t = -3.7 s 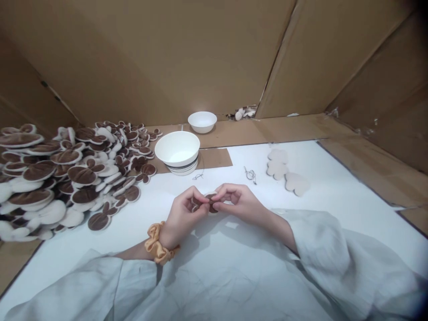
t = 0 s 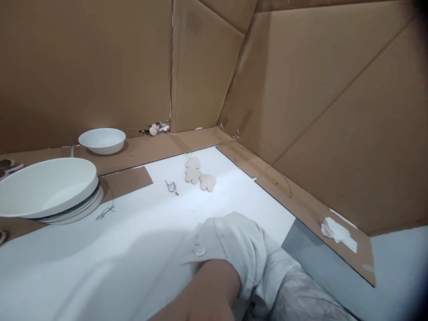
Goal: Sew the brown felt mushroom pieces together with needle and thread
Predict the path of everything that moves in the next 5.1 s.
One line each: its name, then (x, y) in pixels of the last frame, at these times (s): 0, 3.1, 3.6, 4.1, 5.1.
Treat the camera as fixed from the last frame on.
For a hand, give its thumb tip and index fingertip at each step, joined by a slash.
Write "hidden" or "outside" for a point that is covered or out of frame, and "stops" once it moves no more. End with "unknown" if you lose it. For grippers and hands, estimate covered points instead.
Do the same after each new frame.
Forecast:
brown felt bunny-shaped piece: hidden (166, 209) (150, 218) (145, 224) (144, 223)
cream felt backing piece: (207, 182) (166, 215) (147, 216) hidden hidden

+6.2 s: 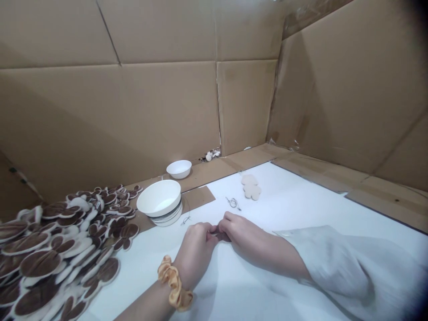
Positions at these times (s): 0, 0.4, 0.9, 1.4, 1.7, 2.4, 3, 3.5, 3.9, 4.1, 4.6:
brown felt bunny-shaped piece: (220, 235) (219, 236) (218, 233) (224, 231) (225, 230) (226, 230) (219, 233) (226, 230) stops
left hand: (212, 238)/(219, 244) (217, 235)/(220, 241) (215, 235)/(218, 243) (213, 237)/(215, 246) (216, 236)/(217, 243) (217, 237)/(224, 238) (220, 234)/(220, 241) (216, 236)/(219, 243) (218, 231)/(224, 237) (218, 230)/(224, 237) (217, 230)/(221, 234)
right hand: (226, 233)/(226, 240) (224, 233)/(219, 243) (226, 234)/(221, 241) (237, 231)/(226, 238) (234, 231)/(227, 240) (239, 227)/(236, 238) (225, 234)/(219, 242) (240, 229)/(237, 239) (239, 225)/(239, 237) (239, 222)/(242, 234) (231, 237)/(230, 226)

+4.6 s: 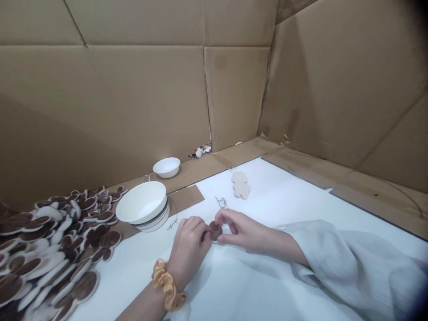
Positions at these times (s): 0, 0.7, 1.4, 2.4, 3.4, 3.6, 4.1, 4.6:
brown felt bunny-shaped piece: (214, 231) (213, 227) (213, 233) (213, 225) (204, 232) (207, 232) (213, 228) (214, 228)
left hand: (205, 232)/(210, 236) (207, 230)/(211, 233) (205, 234)/(208, 241) (209, 231)/(211, 222) (203, 234)/(207, 228) (202, 233)/(209, 232) (202, 233)/(209, 224) (207, 233)/(211, 231)
right hand: (219, 239)/(219, 228) (218, 240)/(221, 236) (224, 221)/(225, 232) (219, 232)/(216, 222) (207, 230)/(204, 238) (206, 233)/(209, 239) (225, 224)/(225, 236) (222, 226)/(221, 233)

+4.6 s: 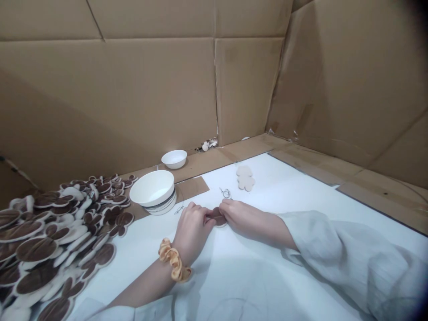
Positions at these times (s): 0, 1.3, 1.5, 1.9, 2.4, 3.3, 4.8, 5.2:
needle with dark thread: (179, 210) (179, 210) (179, 210) (179, 210) (179, 210) (183, 211) (197, 211) (181, 208)
left hand: (211, 220)/(215, 218) (211, 215)/(214, 220) (211, 215)/(214, 220) (212, 215)/(214, 220) (212, 218)/(213, 219) (179, 213)/(183, 214) (194, 213)/(199, 213) (176, 213)/(179, 213)
right hand: (225, 214)/(224, 221) (220, 220)/(219, 216) (220, 219)/(217, 218) (220, 218)/(218, 220) (218, 218)/(217, 220) (219, 214)/(216, 224) (219, 213)/(215, 219) (213, 214)/(214, 223)

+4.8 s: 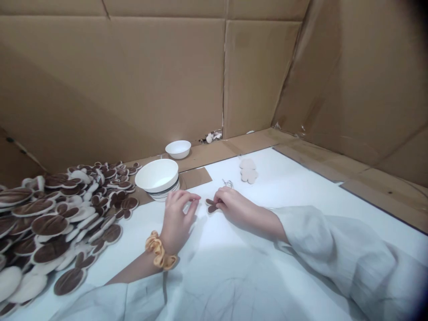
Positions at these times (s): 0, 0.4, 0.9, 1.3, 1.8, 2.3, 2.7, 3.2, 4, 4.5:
needle with dark thread: (199, 199) (184, 196) (184, 196) (181, 198) stops
left hand: (197, 201)/(201, 201) (179, 200)/(182, 200) (189, 205)/(190, 203) (214, 208)/(213, 208) (211, 210)/(211, 209) (210, 208)/(210, 209) (208, 213)/(207, 207) (207, 210)/(208, 212) (208, 214)/(205, 213) (170, 209)/(170, 212)
right hand: (220, 203)/(216, 208) (215, 203)/(215, 211) (219, 202)/(218, 211) (220, 204)/(220, 211) (214, 205)/(216, 210) (218, 205)/(220, 210) (220, 203)/(218, 211) (221, 206)/(221, 214) (220, 206)/(219, 215) (218, 205)/(218, 217)

